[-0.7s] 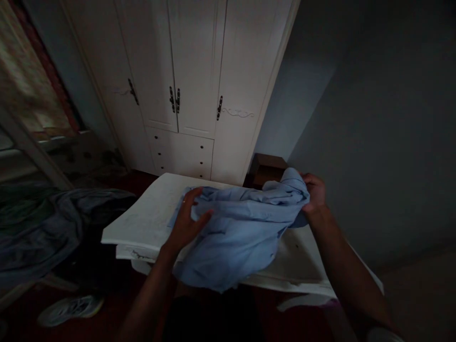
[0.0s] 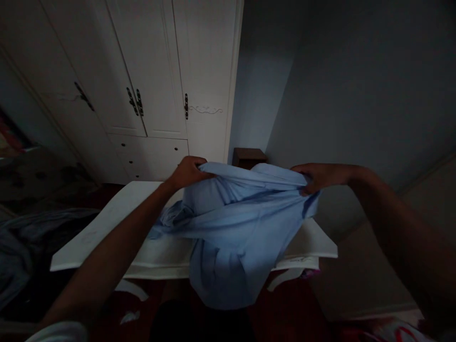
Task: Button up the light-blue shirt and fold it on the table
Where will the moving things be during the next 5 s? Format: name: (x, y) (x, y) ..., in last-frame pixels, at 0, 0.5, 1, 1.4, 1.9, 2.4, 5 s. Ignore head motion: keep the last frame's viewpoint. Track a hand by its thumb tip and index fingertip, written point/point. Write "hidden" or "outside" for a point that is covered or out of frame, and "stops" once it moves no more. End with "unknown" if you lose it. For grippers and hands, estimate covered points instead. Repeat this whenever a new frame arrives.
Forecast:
light-blue button-up shirt: (239, 220) (219, 222) (212, 235) (212, 238) (222, 195) (222, 221) (182, 259)
left hand: (219, 178)/(209, 177) (185, 149)/(171, 146) (174, 197)/(168, 193) (168, 212)/(171, 214) (118, 131)/(115, 126) (164, 177)/(163, 168) (123, 300)/(123, 258)
right hand: (300, 195)/(289, 185) (270, 194)/(273, 190) (268, 241)/(270, 236) (264, 240)/(267, 240) (314, 153)/(323, 153) (261, 189)/(263, 189) (197, 198)/(196, 200)

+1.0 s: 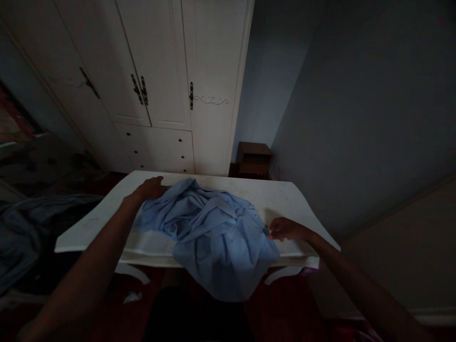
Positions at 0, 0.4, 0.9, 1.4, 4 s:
light-blue button-up shirt: (212, 228) (211, 231) (224, 188) (223, 215) (180, 250)
left hand: (174, 188)/(170, 184) (169, 203)/(172, 205) (116, 115)/(114, 110) (165, 167)/(164, 159) (116, 289)/(119, 246)
right hand: (268, 238)/(271, 233) (265, 237)/(268, 237) (327, 148)/(337, 148) (265, 184)/(267, 185) (198, 190)/(197, 192)

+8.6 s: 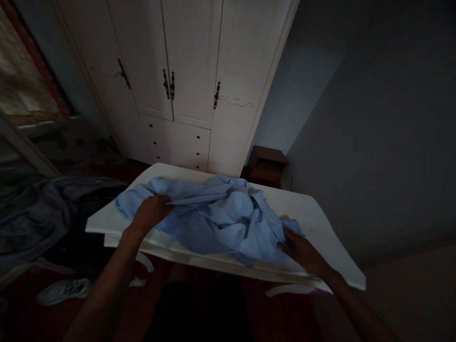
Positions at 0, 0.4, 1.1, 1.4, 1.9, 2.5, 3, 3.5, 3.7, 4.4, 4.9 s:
light-blue button-up shirt: (221, 216) (223, 214) (222, 221) (217, 215) (213, 218) (210, 217) (205, 217) (207, 214) (209, 213) stops
left hand: (173, 204)/(173, 204) (231, 239)/(231, 219) (185, 197)/(186, 188) (166, 157)/(160, 158) (229, 193)/(225, 191) (218, 194)/(217, 194) (207, 193)/(210, 192) (222, 217)/(214, 193) (222, 218)/(214, 193) (220, 210)/(221, 204) (182, 256)/(181, 234)
right hand: (281, 244)/(278, 234) (251, 237)/(245, 222) (268, 216)/(268, 213) (259, 217)/(255, 210) (242, 212)/(239, 201) (248, 229)/(244, 225) (237, 230)/(234, 223) (263, 204)/(262, 206) (304, 184)/(301, 182) (303, 216)/(299, 211) (274, 252)/(265, 242)

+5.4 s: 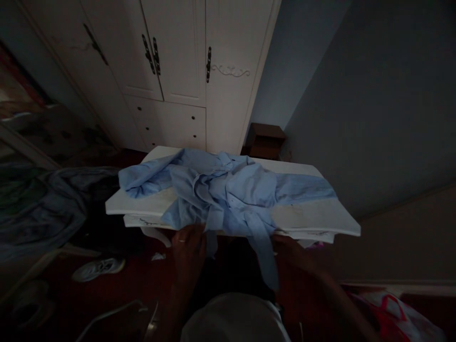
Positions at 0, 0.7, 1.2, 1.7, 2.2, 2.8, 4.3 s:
light-blue button-up shirt: (219, 190) (219, 192) (220, 195) (216, 191) (221, 189) (226, 193) (230, 195)
left hand: (203, 234)/(207, 227) (215, 238)/(210, 232) (229, 250)/(231, 244) (234, 248)/(241, 239) (243, 248)/(243, 243) (257, 261)/(251, 251) (248, 251)/(250, 248)
right hand: (272, 242)/(268, 245) (236, 237)/(239, 232) (232, 240)/(233, 241) unknown

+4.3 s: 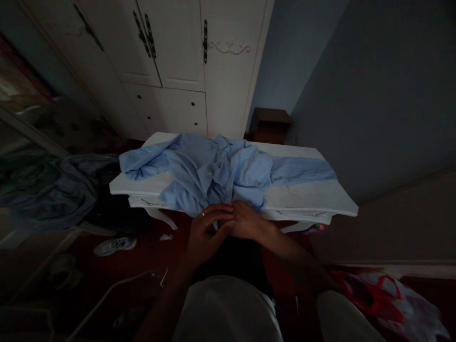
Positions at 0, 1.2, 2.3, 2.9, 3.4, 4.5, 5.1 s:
light-blue button-up shirt: (219, 174) (217, 174) (217, 177) (217, 181) hidden (213, 183) (221, 181)
left hand: (232, 222)/(234, 219) (214, 207)/(218, 209) (216, 219)/(218, 224) (216, 236)/(211, 228) unknown
right hand: (216, 223)/(219, 225) (223, 226)/(227, 230) (244, 215)/(243, 217) (239, 222)/(237, 216) (244, 189)/(239, 188) unknown

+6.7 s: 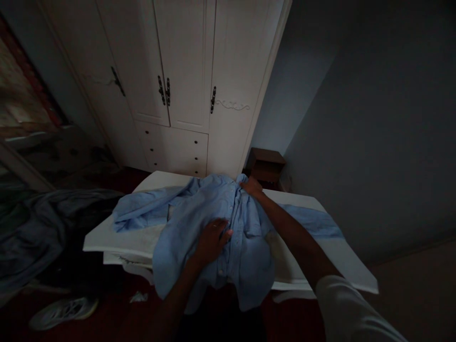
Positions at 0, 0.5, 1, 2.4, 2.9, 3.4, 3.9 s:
left hand: (231, 232)/(230, 223) (218, 177)/(217, 175) (226, 175)/(220, 181) (222, 183)/(227, 181) (236, 202)/(234, 194) unknown
right hand: (240, 183)/(246, 182) (248, 171)/(247, 174) (242, 187)/(242, 184) (245, 181)/(238, 175) (250, 190)/(244, 190) (237, 182)/(234, 184) (238, 187)/(234, 188)

